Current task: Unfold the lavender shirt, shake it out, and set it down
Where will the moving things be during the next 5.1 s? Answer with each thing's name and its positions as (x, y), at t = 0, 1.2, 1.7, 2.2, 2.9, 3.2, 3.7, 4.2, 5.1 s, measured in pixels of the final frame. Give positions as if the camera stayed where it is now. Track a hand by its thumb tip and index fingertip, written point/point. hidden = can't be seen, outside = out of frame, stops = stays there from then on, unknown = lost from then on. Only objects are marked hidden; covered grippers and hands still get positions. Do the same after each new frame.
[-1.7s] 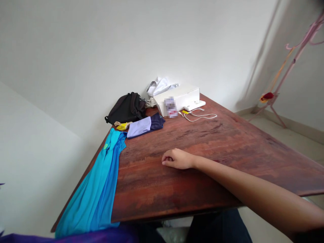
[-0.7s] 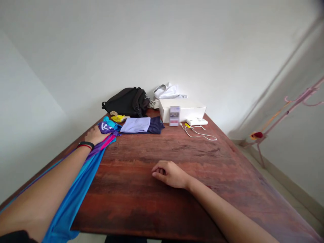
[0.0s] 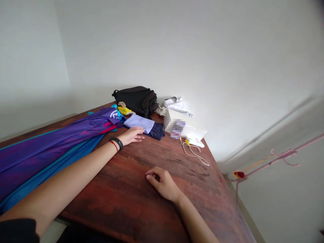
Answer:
lavender shirt: (140, 123) (140, 123) (142, 122) (154, 158) (156, 166) (157, 166) (158, 166) (166, 150) (156, 155)
left hand: (144, 131)/(142, 130) (136, 126)/(134, 125) (141, 123)/(143, 119) (158, 152)/(161, 150) (164, 161)/(160, 153) (159, 163)/(162, 154) (159, 163)/(155, 164) (147, 134)/(143, 136) (149, 155)/(151, 157)
right hand: (147, 177)/(145, 176) (152, 174)/(149, 172) (152, 173)/(149, 172) (167, 156)/(160, 157) (170, 155)/(158, 158) (171, 154)/(158, 158) (166, 158)/(162, 162) (186, 156)/(184, 161) (177, 156)/(176, 154)

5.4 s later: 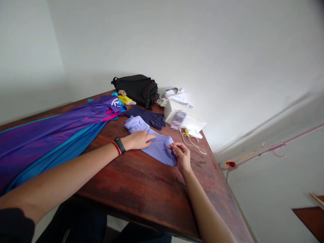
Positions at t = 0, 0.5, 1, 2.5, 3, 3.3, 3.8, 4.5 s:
lavender shirt: (155, 144) (156, 147) (156, 145) (142, 155) (147, 154) (138, 173) (131, 175) (130, 170)
left hand: (151, 142)/(155, 140) (151, 140)/(153, 142) (156, 133)/(153, 139) (143, 141)/(141, 141) (149, 125)/(144, 127) (143, 158)/(141, 160) (145, 154)/(146, 140) (130, 140)/(129, 138)
right hand: (174, 146)/(173, 145) (175, 156)/(167, 164) (174, 154)/(165, 159) (165, 152)/(163, 152) (187, 141)/(187, 143) (189, 141)/(188, 143) (193, 141)/(190, 146) (169, 154)/(167, 149)

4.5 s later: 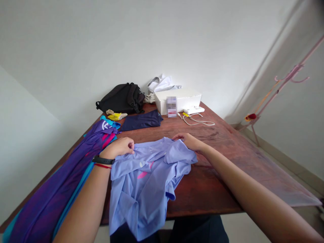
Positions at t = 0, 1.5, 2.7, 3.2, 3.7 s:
lavender shirt: (146, 179) (149, 169) (134, 188) (146, 194) (156, 199)
left hand: (134, 152)/(132, 151) (134, 123)/(134, 125) (68, 183)/(81, 175) unknown
right hand: (175, 146)/(172, 142) (185, 124)/(186, 126) (184, 134)/(186, 136) unknown

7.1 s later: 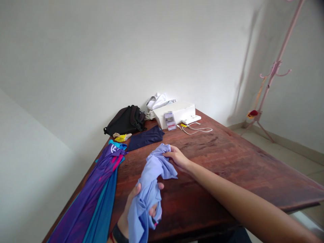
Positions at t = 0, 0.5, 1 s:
right hand: (162, 156)/(162, 152) (159, 163)/(152, 153) (157, 172)/(150, 164)

